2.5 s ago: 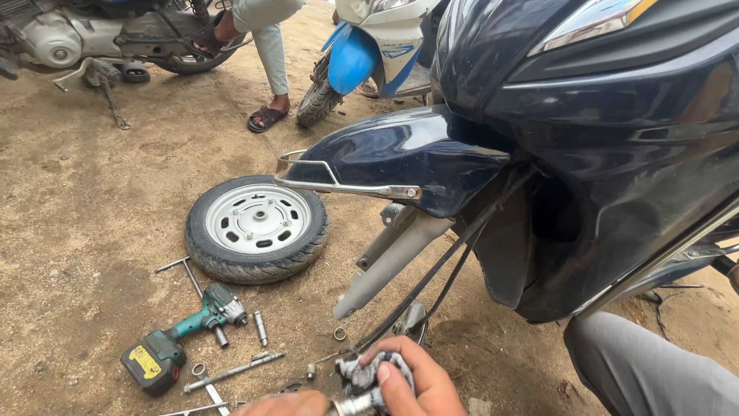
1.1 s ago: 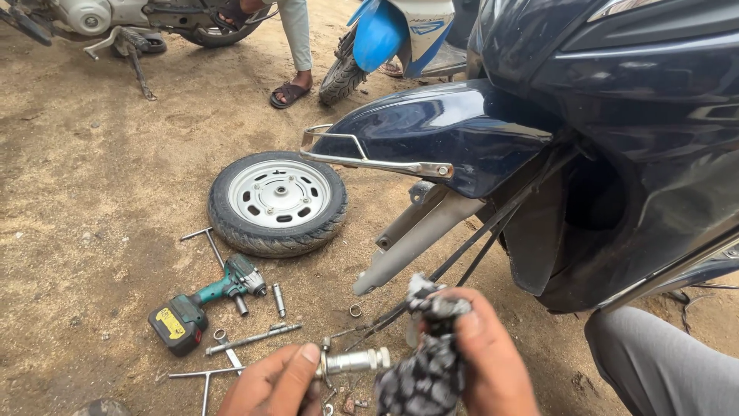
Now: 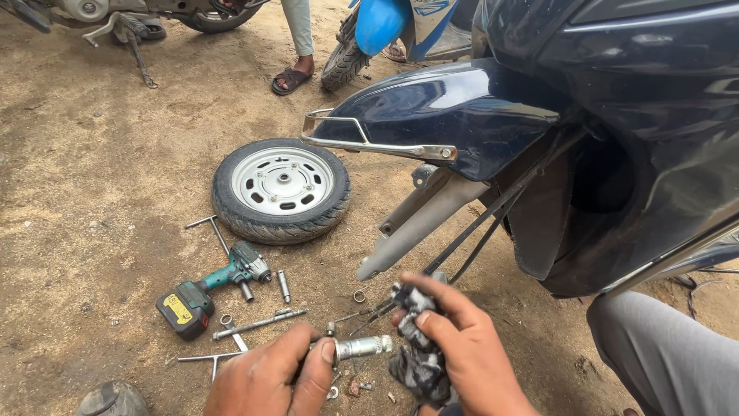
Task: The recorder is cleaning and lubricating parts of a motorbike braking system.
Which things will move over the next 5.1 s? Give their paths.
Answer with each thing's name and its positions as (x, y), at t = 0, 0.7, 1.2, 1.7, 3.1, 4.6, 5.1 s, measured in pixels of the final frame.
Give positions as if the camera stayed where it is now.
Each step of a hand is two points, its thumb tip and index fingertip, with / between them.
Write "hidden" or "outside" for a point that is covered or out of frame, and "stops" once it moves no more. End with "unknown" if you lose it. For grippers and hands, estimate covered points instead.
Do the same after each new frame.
silver brake cam shaft: (356, 348) (371, 354) (358, 342) (377, 382) (375, 363) (386, 364) (382, 366)
black and grey patterned rag: (420, 347) (400, 376) (373, 344) (387, 382) (389, 365) (396, 367) (395, 366)
left hand: (324, 347)/(316, 354) (363, 374)/(340, 355) (354, 352)/(342, 348) (363, 399)/(375, 363) (374, 369)/(351, 366) (386, 364)/(366, 357) (374, 386)/(377, 344)
right hand: (421, 318)/(408, 285) (404, 328)/(386, 339) (363, 372)/(365, 335) (368, 412)/(385, 399) (384, 377)/(395, 375) (380, 376)/(398, 380) (374, 381)/(397, 381)

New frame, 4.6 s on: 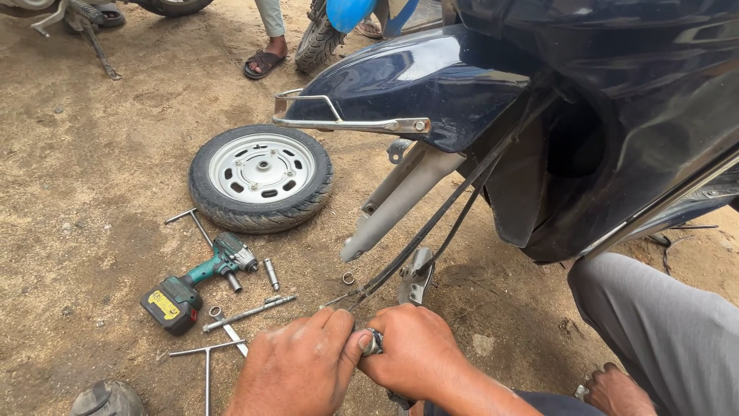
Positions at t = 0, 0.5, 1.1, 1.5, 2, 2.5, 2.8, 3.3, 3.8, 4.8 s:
silver brake cam shaft: (367, 341) (363, 343) (358, 339) (356, 349) (347, 349) (350, 354) (350, 351) (358, 350) stops
black and grey patterned rag: (378, 343) (377, 342) (370, 343) (372, 349) (363, 353) (366, 356) (366, 353) (373, 351) (369, 355) (375, 350)
left hand: (366, 340)/(346, 335) (354, 363)/(356, 321) (359, 349)/(339, 338) (346, 365)/(353, 322) (345, 370)/(320, 354) (351, 376)/(334, 349) (351, 364)/(321, 366) (350, 372)/(343, 330) (355, 359)/(335, 350) (358, 368)/(350, 326)
right hand: (362, 352)/(380, 356) (356, 358)/(379, 357) (357, 360)/(379, 359) (349, 364)/(368, 362) (344, 371)/(368, 360) (352, 372)/(375, 368) (357, 369)/(378, 368) (348, 366)/(378, 364) (363, 367)/(377, 364) (348, 366)/(379, 363)

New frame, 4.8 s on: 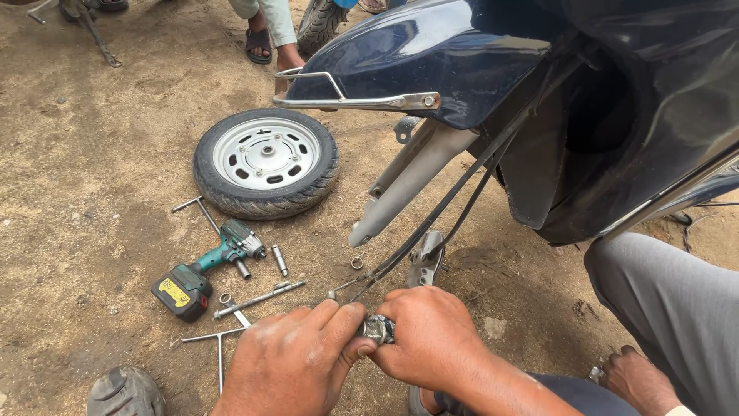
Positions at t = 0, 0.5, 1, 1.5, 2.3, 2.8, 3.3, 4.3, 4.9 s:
silver brake cam shaft: (371, 329) (368, 327) (371, 331) (371, 328) (369, 323) (368, 331) (368, 331) (338, 278) (324, 290)
black and grey patterned rag: (387, 330) (382, 332) (388, 330) (387, 328) (386, 326) (383, 333) (385, 332) (394, 302) (398, 282)
left hand: (370, 348)/(360, 307) (373, 336)/(345, 331) (361, 355)/(365, 309) (362, 349)/(355, 313) (369, 342)/(351, 316) (362, 328)/(333, 337) (357, 353)/(357, 316) (303, 282)/(318, 305) (306, 313)/(296, 295)
right hand: (360, 346)/(391, 343) (370, 344)/(394, 346) (366, 347)/(392, 338) (367, 342)/(395, 342) (359, 338)/(394, 340) (366, 345)/(389, 340) (362, 345)/(392, 342) (435, 230)/(399, 242) (423, 214)/(402, 213)

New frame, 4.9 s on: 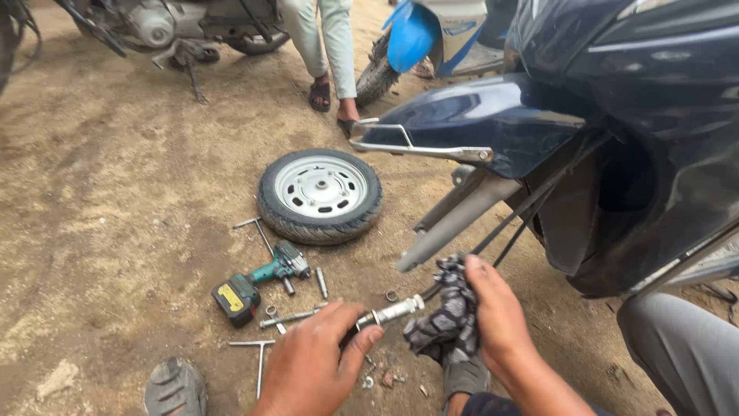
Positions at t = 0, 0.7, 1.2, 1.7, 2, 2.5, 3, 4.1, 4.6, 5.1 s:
silver brake cam shaft: (390, 313) (361, 289) (423, 300) (400, 339) (411, 359) (434, 280) (174, 267) outside outside (262, 351)
black and grey patterned rag: (448, 318) (381, 312) (356, 306) (381, 322) (400, 324) (365, 333) (226, 336) hidden hidden (221, 391)
left hand: (376, 330)/(365, 314) (353, 283)/(348, 272) (321, 286)/(334, 272) (399, 332)/(391, 305) (410, 343)/(400, 312) (385, 296)/(393, 285) (190, 268)/(213, 275) outside/(193, 406) (184, 410)/(198, 391) (259, 368)/(255, 350)
right hand: (476, 259)/(455, 256) (417, 301)/(419, 269) (428, 309)/(406, 293) (440, 339)/(417, 330) (456, 374)/(455, 353) (450, 316)/(458, 293) (351, 382)/(353, 372) (357, 407)/(365, 408) (361, 406)/(372, 396) (373, 388)/(374, 390)

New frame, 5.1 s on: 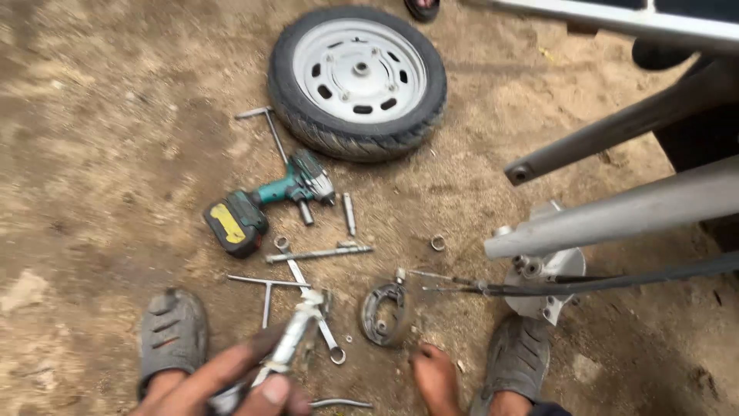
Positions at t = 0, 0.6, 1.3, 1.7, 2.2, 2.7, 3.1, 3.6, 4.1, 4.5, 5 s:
silver brake cam shaft: (289, 341) (529, 312) (572, 335) (564, 333) (566, 346) (575, 382) (511, 330) (568, 351) (570, 338) (581, 347) (535, 313)
black and grey patterned rag: (231, 399) (506, 401) (515, 394) (498, 385) (498, 391) outside (458, 383) (507, 415) (492, 393) (501, 410) (509, 402)
left hand: (283, 372)/(280, 334) (523, 357)/(509, 297) (546, 390)/(544, 303) (538, 381)/(527, 302) (534, 395)/(523, 324) (536, 413)/(519, 353) (497, 385)/(480, 330) (566, 415)/(544, 332) (522, 379)/(519, 323) (537, 384)/(524, 325) (511, 362)/(506, 303)
right hand: (414, 354)/(415, 353) (584, 336)/(576, 279) (586, 370)/(581, 316) (589, 384)/(590, 331) (588, 395)/(589, 341) (576, 400)/(576, 342) (583, 394)/(572, 353) (627, 351)/(621, 287) (577, 390)/(602, 362) (578, 389)/(606, 378) (581, 383)/(589, 359)

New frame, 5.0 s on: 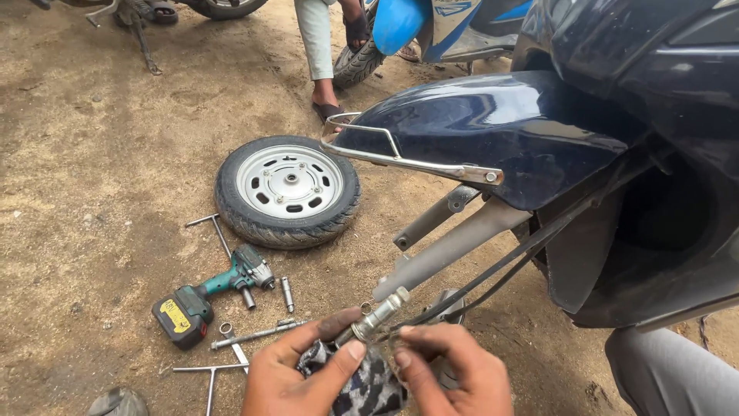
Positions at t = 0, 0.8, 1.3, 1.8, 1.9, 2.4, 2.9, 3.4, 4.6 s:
silver brake cam shaft: (374, 318) (383, 332) (386, 338) (373, 319) (373, 314) (397, 329) (375, 318) (381, 329) (380, 337)
black and grey patterned rag: (360, 381) (350, 382) (340, 376) (316, 366) (325, 369) (341, 373) (347, 392) (351, 391) (353, 388)
left hand: (357, 351)/(359, 316) (367, 358)/(362, 327) (367, 365)/(362, 317) (351, 351)/(345, 307) (349, 346)/(338, 299) (379, 363)/(367, 311) (344, 329)/(350, 331) (354, 346)/(358, 332) (366, 357)/(359, 332)
right hand: (403, 359)/(405, 341) (385, 357)/(393, 340) (386, 353)/(393, 334) (391, 348)/(390, 326) (425, 326)/(418, 302) (428, 323)/(415, 305) (392, 344)/(401, 313) (382, 351)/(390, 330) (394, 339)/(392, 319)

